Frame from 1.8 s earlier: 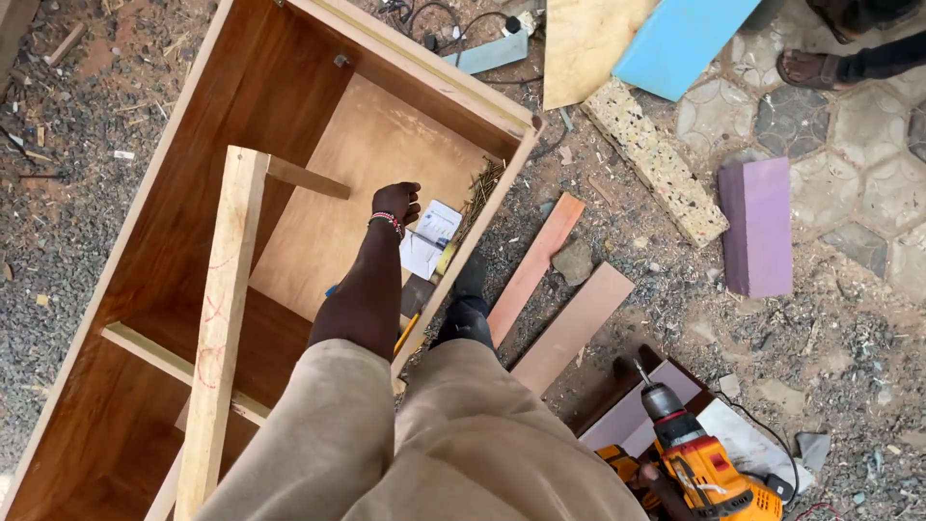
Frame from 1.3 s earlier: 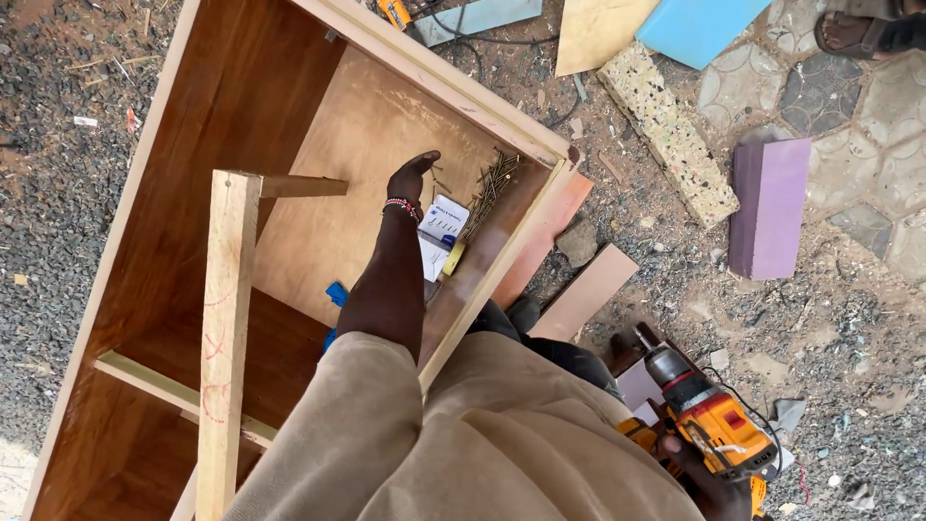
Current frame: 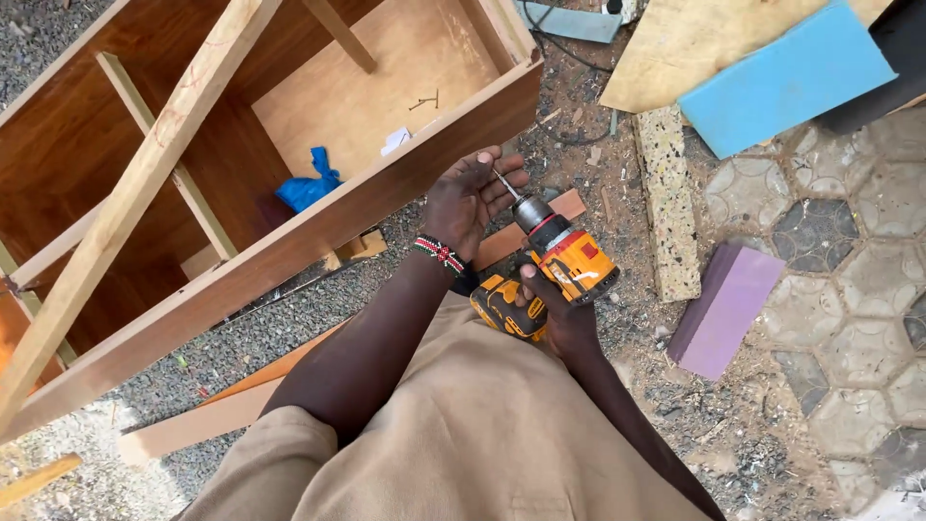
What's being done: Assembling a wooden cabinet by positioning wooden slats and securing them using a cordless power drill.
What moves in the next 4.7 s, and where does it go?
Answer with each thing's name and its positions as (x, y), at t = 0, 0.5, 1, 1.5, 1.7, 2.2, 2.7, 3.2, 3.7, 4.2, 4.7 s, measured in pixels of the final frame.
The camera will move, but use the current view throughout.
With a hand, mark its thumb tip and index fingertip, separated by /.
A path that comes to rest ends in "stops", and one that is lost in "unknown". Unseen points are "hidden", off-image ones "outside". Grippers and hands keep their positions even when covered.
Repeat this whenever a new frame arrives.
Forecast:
orange and black cordless drill: (553, 269) (500, 264) (484, 261) (489, 245) stops
long brass screw: (498, 174) (470, 151) (471, 164) (461, 150) stops
left hand: (487, 155)/(495, 150) (479, 151)/(491, 146) (478, 167)/(481, 154) (469, 156)/(475, 151) (469, 154)/(473, 144) (468, 152)/(474, 140) (468, 153)/(475, 140) (468, 154)/(475, 140) (468, 153)/(475, 140) (469, 153)/(477, 139) (469, 144)/(481, 140)
right hand: (525, 266)/(526, 293) (472, 258)/(477, 274) (471, 241)/(462, 250) (473, 228)/(481, 240) stops

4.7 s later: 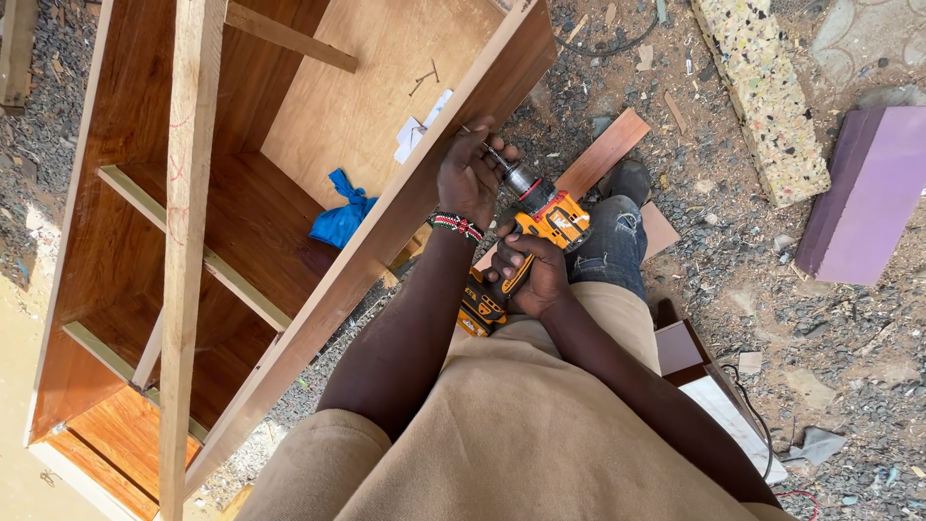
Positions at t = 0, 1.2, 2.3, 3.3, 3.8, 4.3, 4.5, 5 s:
left hand: (479, 128)/(493, 117) (429, 119)/(481, 124) stops
right hand: (509, 235)/(528, 252) (507, 244)/(525, 253) (512, 246)/(506, 234) (512, 241)/(515, 237) (511, 239)/(512, 236) (507, 238)/(510, 235) stops

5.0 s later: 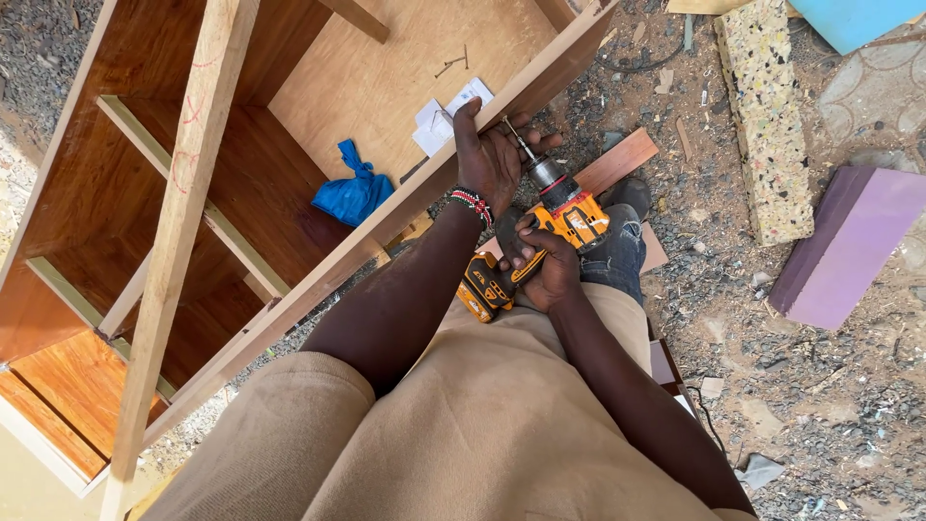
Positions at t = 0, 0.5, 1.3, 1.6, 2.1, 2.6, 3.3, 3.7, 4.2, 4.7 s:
orange and black cordless drill: (547, 239) (545, 237) (551, 239) (594, 237) (623, 201) (649, 172) (637, 190) (455, 369) (425, 398) (406, 413)
long pale wooden slat with red marks: (166, 260) (166, 260) (166, 260) (166, 260) (166, 260) (166, 260) outside outside outside outside
left hand: (473, 99)/(528, 119) (473, 96)/(528, 116) (464, 92)/(530, 130) (456, 166)/(495, 184) (434, 69)/(440, 56) (442, 70)/(444, 67) (166, 295)/(185, 289) (124, 348)/(162, 338) (48, 381)/(93, 367) (108, 434)/(155, 391)
right hand: (520, 233)/(522, 229) (520, 226)/(520, 225) (527, 226)/(524, 213) (586, 219)/(584, 204) (629, 182)/(617, 180) (655, 147)/(651, 142) (632, 164)/(638, 154) (450, 349)/(455, 330) (418, 382)/(423, 351) (404, 401)/(407, 371)

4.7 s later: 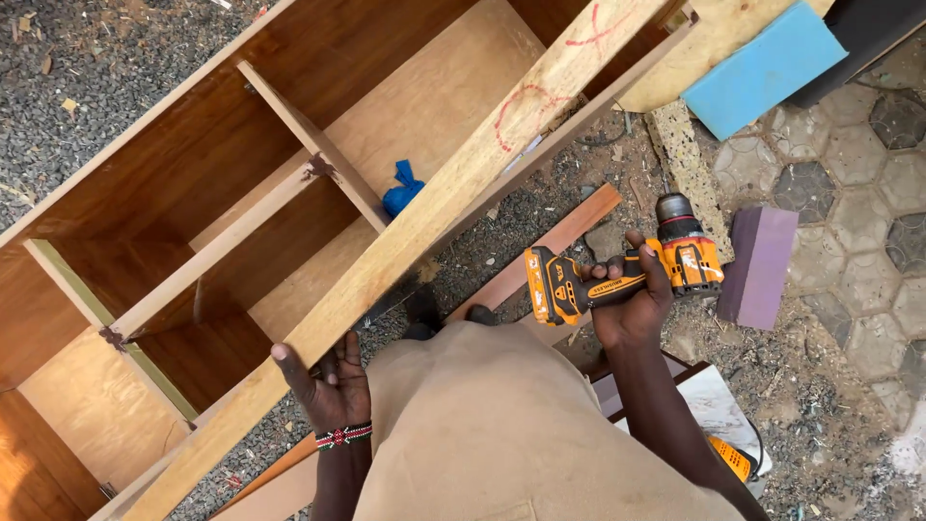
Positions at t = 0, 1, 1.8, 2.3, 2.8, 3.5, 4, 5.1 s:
orange and black cordless drill: (634, 276) (623, 309) (527, 242) (522, 246) (538, 235) (548, 232) (634, 182) (223, 245)
long pale wooden slat with red marks: (354, 297) (531, 332) (414, 288) (407, 285) (406, 291) (389, 305) (365, 310) (383, 312)
left hand: (278, 358)/(310, 326) (312, 464)/(345, 464) (361, 331)/(362, 350) (372, 321)/(366, 350) (362, 334)/(357, 342) (343, 338)/(342, 370) (316, 315)/(341, 347) (344, 308)/(370, 319)
right hand: (645, 253)/(629, 239) (670, 305)/(607, 245) (518, 206)/(526, 211) (511, 203)/(515, 218) (521, 205)/(532, 213) (528, 204)/(533, 207) (588, 153)/(608, 136) (233, 261)/(199, 243)

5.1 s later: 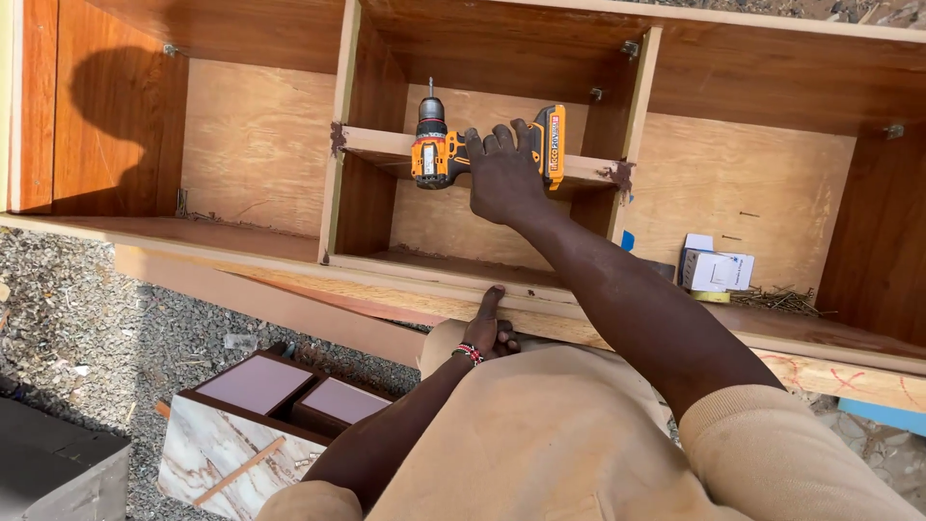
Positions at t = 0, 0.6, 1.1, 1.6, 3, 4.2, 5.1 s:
long pale wooden slat with red marks: (528, 318) (572, 327) (633, 369) (691, 410) (548, 315) (427, 303) (260, 285)
right hand: (484, 180)/(472, 138) (686, 173)/(693, 157) (753, 224)/(757, 205) (726, 242)/(721, 237) (565, 325)/(518, 317) (529, 331)/(491, 338) (184, 258)/(195, 273)

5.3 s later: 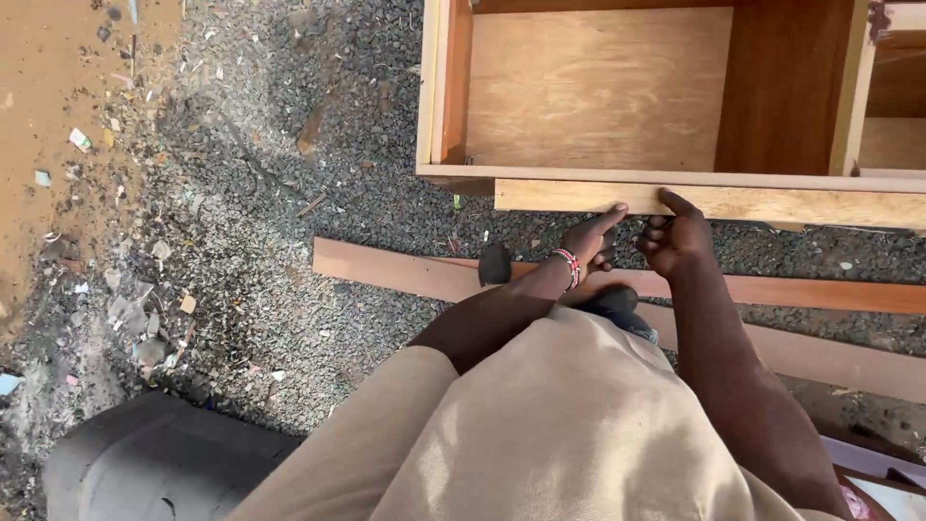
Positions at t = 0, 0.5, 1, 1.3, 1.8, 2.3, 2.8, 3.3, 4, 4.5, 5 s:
long pale wooden slat with red marks: (738, 204) (886, 197) (895, 199) (883, 196) (833, 191) (733, 192) (778, 198) (864, 201) (884, 206) (923, 192) (902, 196)
left hand: (628, 205)/(631, 212) (471, 181)/(488, 205) (519, 165)/(491, 219) (504, 162)/(478, 216) (523, 189)/(496, 194) (517, 201)/(489, 175) (509, 205)/(487, 195) (524, 213)/(531, 168) (522, 201)/(521, 166) (575, 145)/(547, 156) (547, 107)/(560, 123)
right hand: (660, 190)/(660, 212) (648, 176)/(642, 188) (647, 176)/(644, 189) (627, 177)/(626, 189) (620, 187)/(629, 197) (626, 192)/(642, 202) (623, 193)/(635, 200) (617, 201)/(626, 209) (651, 202)/(657, 207) outside outside

